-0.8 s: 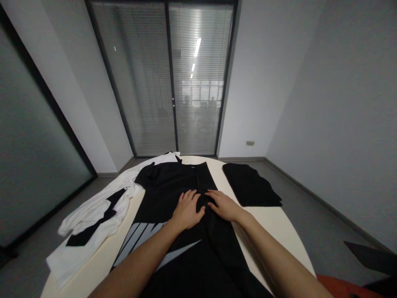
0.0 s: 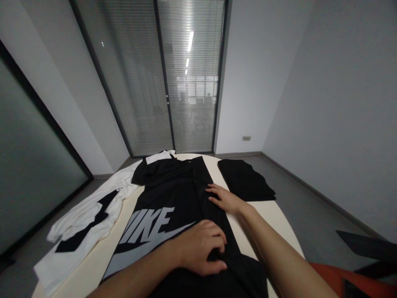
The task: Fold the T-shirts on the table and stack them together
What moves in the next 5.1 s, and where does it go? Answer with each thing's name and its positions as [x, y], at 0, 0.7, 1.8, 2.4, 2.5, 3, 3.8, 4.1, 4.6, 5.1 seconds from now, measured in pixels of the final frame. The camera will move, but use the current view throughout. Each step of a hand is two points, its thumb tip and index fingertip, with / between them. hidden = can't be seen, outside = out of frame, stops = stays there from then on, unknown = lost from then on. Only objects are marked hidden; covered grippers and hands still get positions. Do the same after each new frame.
black Nike T-shirt: [178, 210] [175, 211] [173, 212] [177, 215] [180, 218] [181, 218] [182, 217] [185, 223] stops
left hand: [224, 271]/[223, 255] outside outside/[239, 290] outside/[253, 294] outside/[264, 297] [206, 254]/[214, 231] [178, 219]/[180, 201] [185, 223]/[185, 207] [141, 192]/[142, 186] [140, 183]/[140, 182]
right hand: [210, 199]/[205, 191] [209, 198]/[205, 191] [193, 202]/[192, 190] [198, 201]/[197, 189] [202, 204]/[199, 191] [206, 196]/[203, 185] [198, 184]/[201, 179] [200, 184]/[205, 183] [197, 182]/[201, 181] [198, 181]/[201, 181]

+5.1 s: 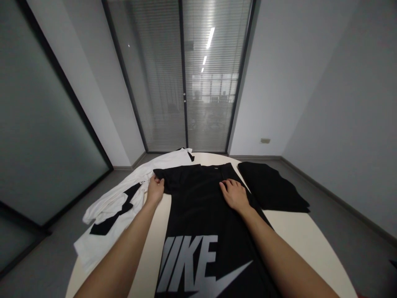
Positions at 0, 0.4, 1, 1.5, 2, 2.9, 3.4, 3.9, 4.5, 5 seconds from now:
left hand: [162, 178]/[162, 178] [163, 177]/[161, 176] [166, 179]/[161, 163] [183, 180]/[185, 174] [177, 195]/[183, 186] [171, 195]/[183, 186] [173, 187]/[179, 189] [173, 189]/[174, 188] [174, 189]/[173, 190] [181, 186]/[177, 183]
right hand: [221, 183]/[222, 183] [220, 184]/[222, 183] [220, 184]/[222, 183] [220, 184]/[222, 183] [220, 185]/[222, 182] [193, 174]/[195, 167] [184, 169]/[179, 163] [177, 177]/[179, 173] [179, 180]/[181, 175] [183, 179]/[183, 179]

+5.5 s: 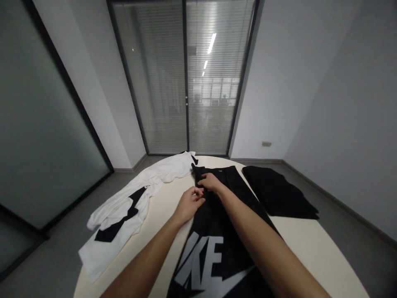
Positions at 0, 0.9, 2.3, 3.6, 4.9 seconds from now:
black Nike T-shirt: [220, 225] [225, 224] [224, 222] [227, 218] [228, 220]
left hand: [204, 199]/[201, 196] [216, 230]/[220, 210] [218, 217]/[218, 220] [213, 222]/[221, 218] [218, 248]/[218, 218]
right hand: [198, 183]/[198, 181] [220, 184]/[218, 178] [209, 177]/[215, 172] [222, 173]/[222, 170] [227, 194]/[224, 188]

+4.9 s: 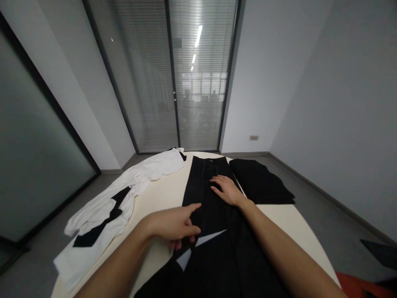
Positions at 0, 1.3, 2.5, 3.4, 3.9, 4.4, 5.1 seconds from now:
left hand: [198, 239]/[201, 211] [193, 218]/[196, 207] [198, 227]/[193, 231] [214, 242]/[221, 234] [217, 250]/[223, 242] [221, 247]/[223, 248] [222, 255]/[233, 242]
right hand: [212, 187]/[210, 181] [186, 270]/[176, 238] [216, 208]/[213, 202] [218, 203]/[215, 197] [219, 202]/[215, 198] [222, 201]/[218, 194] [222, 198]/[218, 195]

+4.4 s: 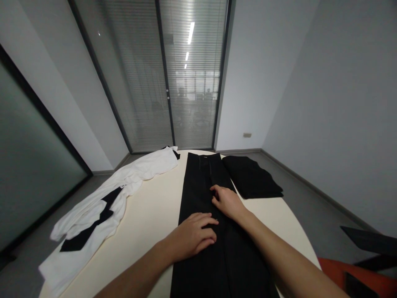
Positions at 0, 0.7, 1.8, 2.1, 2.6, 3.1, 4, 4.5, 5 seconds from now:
black Nike T-shirt: [207, 210] [208, 211] [209, 223] [209, 224] [209, 223] [208, 219] [202, 197] [201, 191] [202, 191]
left hand: [212, 241]/[214, 242] [213, 249]/[224, 236] [206, 244]/[216, 224] [207, 245]/[217, 224] [205, 235]/[214, 220] [205, 228]/[207, 209] [192, 216]/[194, 202] [191, 218]/[194, 207] [189, 220]/[191, 216]
right hand: [214, 197]/[211, 190] [214, 194]/[210, 191] [207, 195]/[200, 190] [207, 194]/[200, 189] [210, 190]/[203, 190] [212, 199]/[213, 192] [204, 201]/[206, 186] [208, 200]/[207, 193] [213, 263]/[202, 243]

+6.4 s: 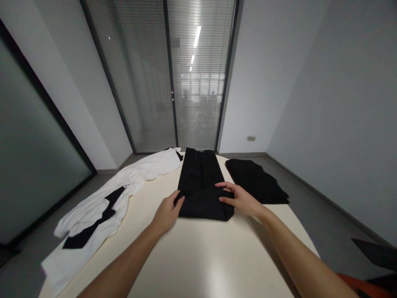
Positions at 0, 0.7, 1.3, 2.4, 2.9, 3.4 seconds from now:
black Nike T-shirt: [203, 187] [205, 194] [206, 204] [207, 229] [206, 232] [205, 236]
left hand: [184, 198]/[187, 198] [186, 201]/[188, 201] [187, 201]/[190, 200] [184, 211]/[184, 214] [184, 205]/[186, 204] [183, 197]/[186, 196]
right hand: [218, 200]/[214, 187] [221, 201]/[216, 190] [223, 201]/[217, 191] [222, 217]/[214, 209] [221, 207]/[214, 200] [218, 200]/[213, 193]

